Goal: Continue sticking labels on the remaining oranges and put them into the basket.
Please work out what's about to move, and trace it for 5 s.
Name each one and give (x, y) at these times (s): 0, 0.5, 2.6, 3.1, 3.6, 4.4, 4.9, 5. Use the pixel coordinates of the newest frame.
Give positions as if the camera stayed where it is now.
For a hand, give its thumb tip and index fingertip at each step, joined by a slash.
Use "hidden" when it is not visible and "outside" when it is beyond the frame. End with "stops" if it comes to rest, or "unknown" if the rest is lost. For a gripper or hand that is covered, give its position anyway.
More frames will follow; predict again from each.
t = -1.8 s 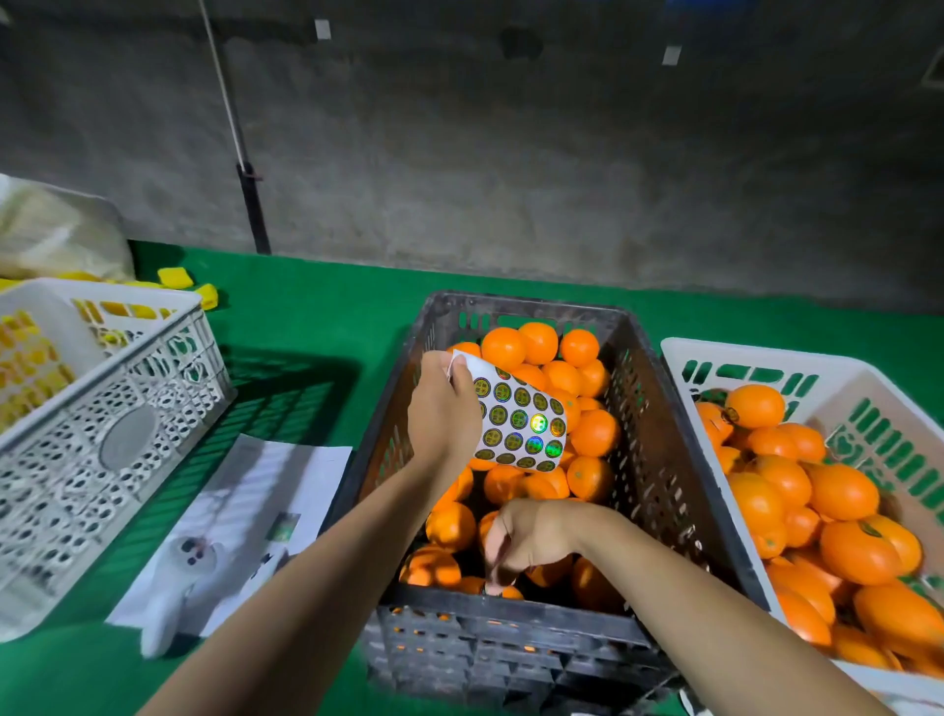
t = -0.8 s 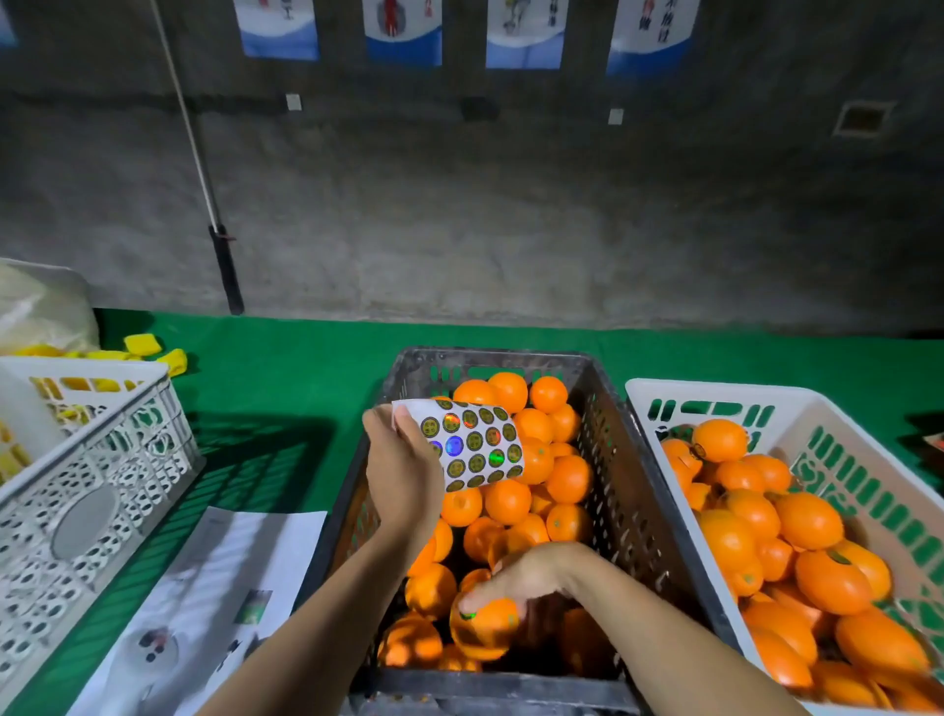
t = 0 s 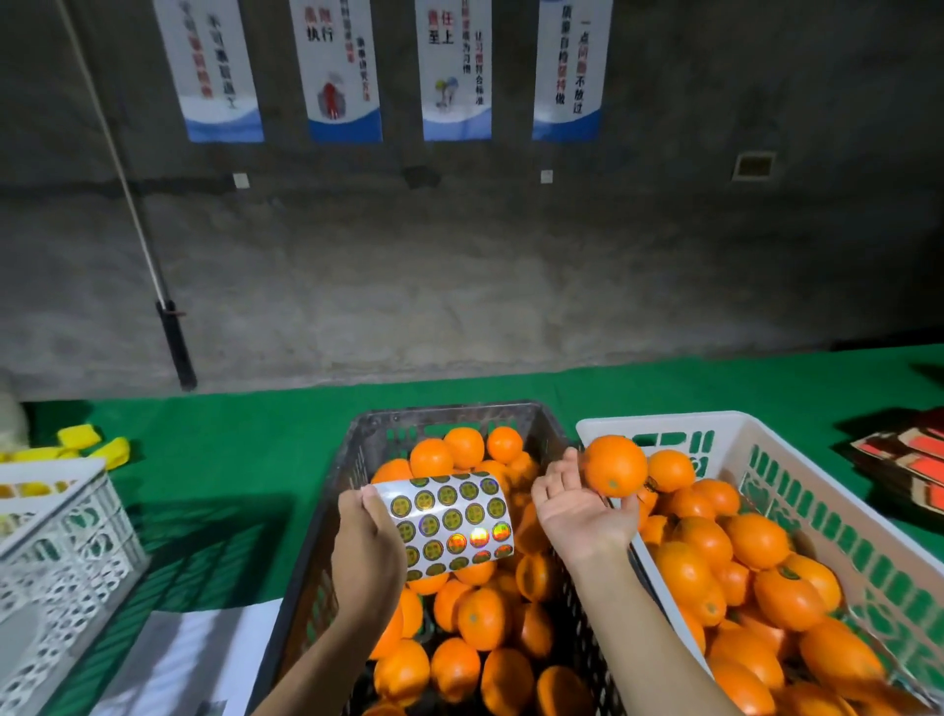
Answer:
sheet of round stickers: (447, 523) (446, 535) (452, 596) (452, 605) (460, 607) (434, 664) (445, 652) (449, 642)
orange: (614, 465) (655, 520) stops
orange: (401, 672) (401, 672) (401, 672) (401, 672) (407, 715) (444, 534) (446, 539) (458, 530)
left hand: (367, 488)/(381, 510) (403, 494)/(413, 513) (389, 705)/(384, 697) unknown
right hand: (625, 477)/(567, 447) (458, 529)/(460, 485) (457, 563)/(480, 585) (453, 574)/(476, 594) (462, 574)/(486, 593) (433, 589)/(430, 605) (447, 524)/(451, 559) (464, 504)/(454, 544)

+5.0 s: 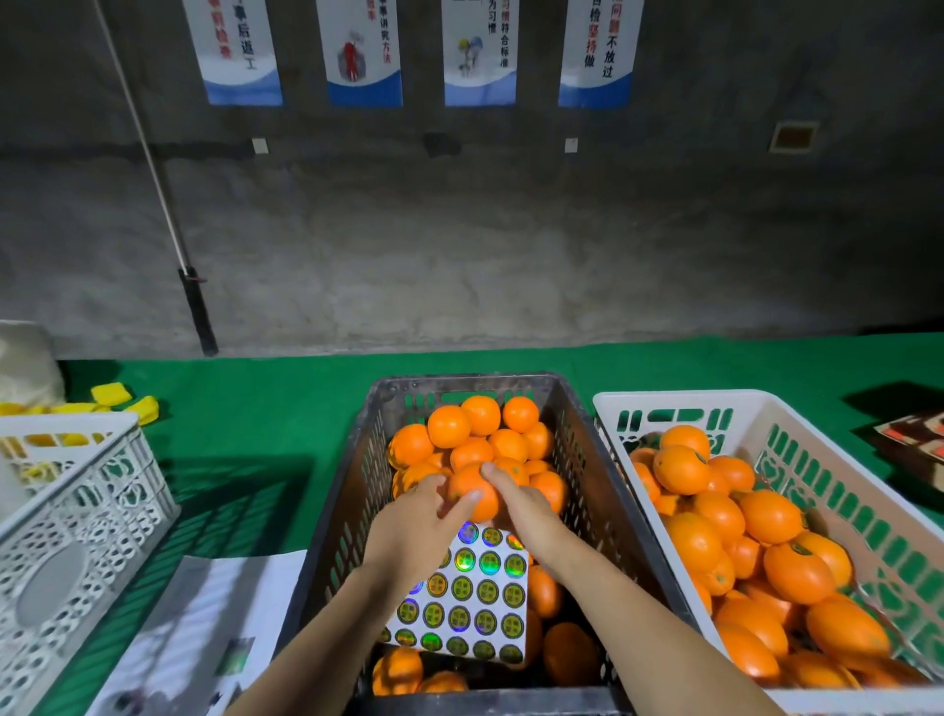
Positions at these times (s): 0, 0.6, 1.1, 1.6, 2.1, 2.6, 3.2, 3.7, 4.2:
sheet of round stickers: (465, 593) (480, 542) (485, 527) (476, 533) (471, 554) (474, 561) (476, 573) (466, 561) (480, 504)
orange: (475, 492) (645, 440) (681, 468) stops
left hand: (475, 494)/(450, 481) (442, 476)/(432, 514) (447, 482)/(439, 498) (436, 522)/(441, 526) (468, 508)/(467, 512) (475, 508)/(473, 514) (459, 500)/(441, 527) (443, 494)/(426, 509) (447, 482)/(445, 481)
right hand: (481, 467)/(470, 505) (670, 452)/(593, 441) (577, 444)/(577, 428) (488, 503)/(488, 492) (494, 498)/(487, 487) (491, 508)/(480, 504) (488, 504)/(488, 507) (529, 480)/(525, 488) (516, 476)/(509, 479)

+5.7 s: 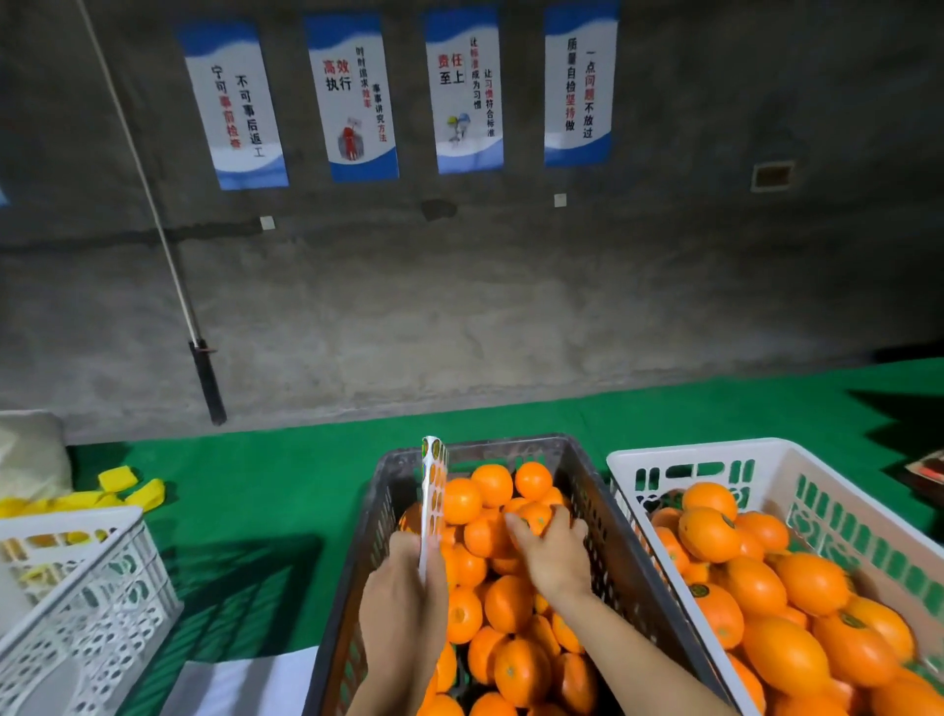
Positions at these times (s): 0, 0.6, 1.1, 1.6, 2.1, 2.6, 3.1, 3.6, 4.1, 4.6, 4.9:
sheet of round stickers: (432, 502) (473, 526) (477, 545) (474, 579) (485, 626) (474, 623) (471, 635) (471, 628) (472, 642) (479, 689) (474, 696)
orange: (531, 523) (647, 492) (694, 556) stops
left hand: (434, 541)/(427, 561) (460, 568)/(444, 562) (465, 582)/(457, 549) (476, 581)/(450, 531) (455, 556)/(470, 565) (455, 554)/(451, 587) (464, 549)/(443, 593) (456, 548)/(441, 589) (453, 554)/(451, 578) (449, 568)/(438, 560) (452, 565)/(443, 558)
right hand: (511, 512)/(552, 506) (676, 502)/(613, 485) (633, 479)/(620, 480) (490, 545)/(479, 536) (484, 548)/(481, 536) (468, 563)/(467, 543) (468, 567)/(473, 556) (463, 568)/(464, 552) (468, 573)/(468, 568) (567, 569)/(565, 568) (572, 569)/(567, 570)

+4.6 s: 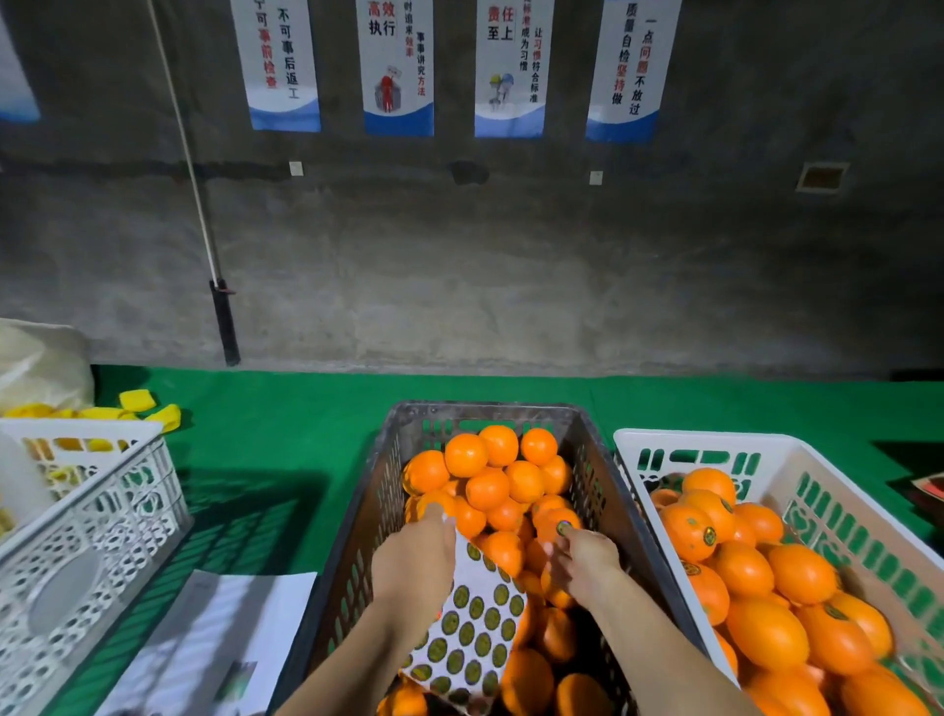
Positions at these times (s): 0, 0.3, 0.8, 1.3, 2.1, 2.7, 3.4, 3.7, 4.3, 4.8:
sheet of round stickers: (468, 623) (463, 628) (464, 632) (466, 625) (468, 619) (470, 616) (478, 554) (476, 545) (486, 545) (480, 555)
orange: (558, 528) (558, 528) (551, 530) (543, 523) (622, 449) (692, 479) (801, 525) stops
left hand: (451, 512)/(440, 504) (454, 509)/(446, 503) (463, 511)/(452, 509) (466, 516)/(456, 518) (468, 519)/(459, 519) (473, 519)/(462, 507) (445, 495)/(438, 530) (438, 487)/(439, 519) (450, 526)/(475, 497) (458, 518)/(465, 515)
right hand: (561, 531)/(560, 529) (566, 532)/(561, 533) (568, 526)/(576, 523) (523, 531)/(553, 513) (643, 452)/(599, 455) (710, 490)/(648, 454) (505, 483)/(491, 467) (477, 520)/(472, 498) (475, 531)/(493, 537) (474, 520)/(464, 504)

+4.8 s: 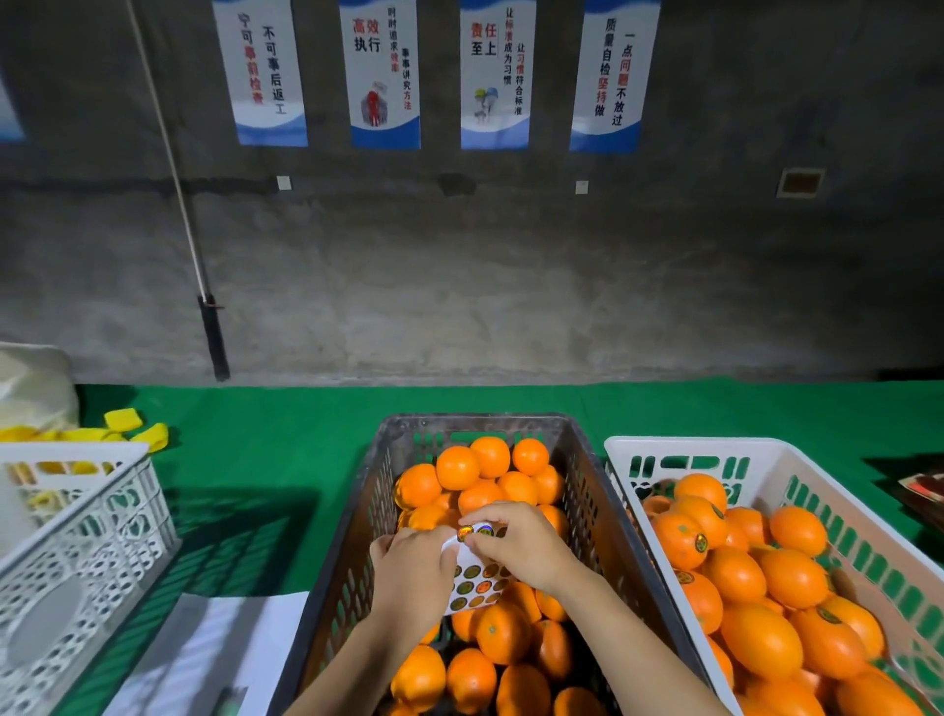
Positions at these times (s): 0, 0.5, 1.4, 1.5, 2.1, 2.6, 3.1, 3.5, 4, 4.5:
sheet of round stickers: (472, 570) (470, 581) (452, 524) (454, 524) (458, 528) (460, 537) (453, 518) (456, 509) (456, 513) (466, 526)
orange: (503, 632) (503, 632) (503, 632) (503, 632) (502, 632) (500, 635) (501, 576) (600, 453) (646, 463) (637, 487)
left hand: (449, 533)/(457, 529) (450, 535)/(454, 527) (435, 530)/(425, 516) (435, 529)/(426, 516) (441, 527)/(432, 521) (444, 531)/(438, 523) (434, 532)/(429, 517) (439, 522)/(427, 509) (441, 516)/(431, 509) (437, 525)/(437, 538)
right hand: (465, 534)/(455, 518) (463, 532)/(453, 517) (519, 599)/(516, 595) (513, 601)/(518, 602) (498, 598)/(531, 613) (471, 607)/(525, 609) (478, 549)/(507, 568) (628, 448)/(563, 448) (631, 458)/(606, 451) (472, 516)/(466, 487)

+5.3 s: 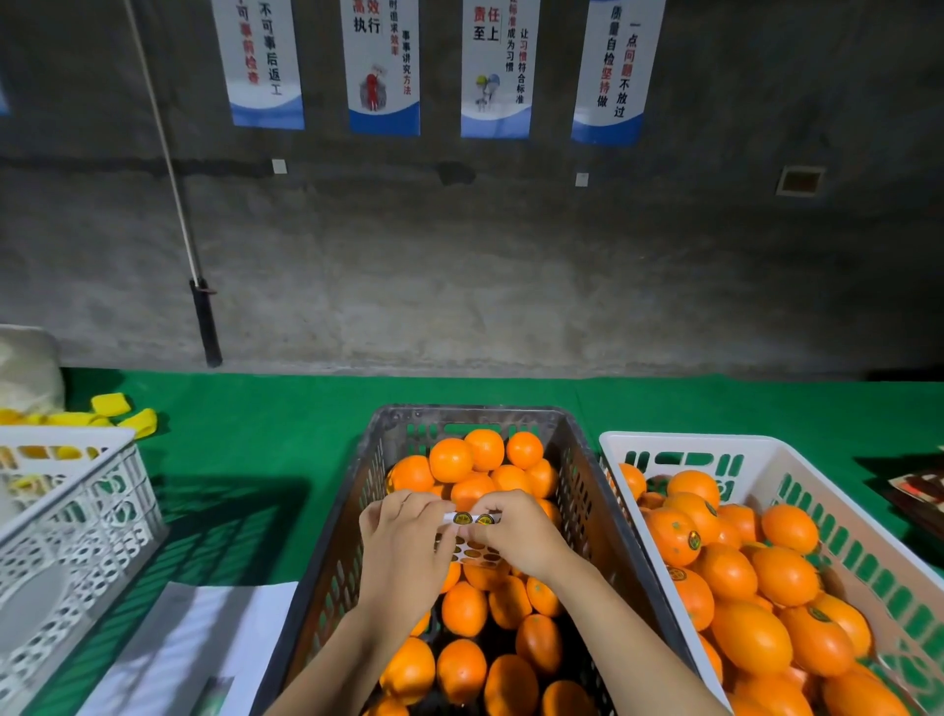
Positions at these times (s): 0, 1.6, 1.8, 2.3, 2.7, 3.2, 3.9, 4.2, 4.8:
sheet of round stickers: (470, 537) (465, 534) (464, 543) (459, 551) (460, 557) (471, 604) (455, 639) (459, 611) (468, 605)
orange: (419, 620) (419, 620) (419, 620) (417, 612) (414, 609) (441, 483) (448, 516) (559, 454) (715, 563)
left hand: (452, 541)/(453, 519) (399, 555)/(399, 592) (404, 585)/(405, 592) (415, 595)/(385, 557) (433, 640)/(384, 580) (450, 488)/(421, 456) (454, 505)/(427, 493) (455, 513)/(416, 558) (459, 515)/(422, 564)
right hand: (455, 524)/(467, 535) (492, 495)/(520, 511) (484, 503)/(510, 521) (478, 516)/(502, 535) (489, 527)/(509, 539) (479, 583)/(489, 591) (431, 544)/(438, 506) (539, 445)/(531, 471) (667, 468)/(639, 469)

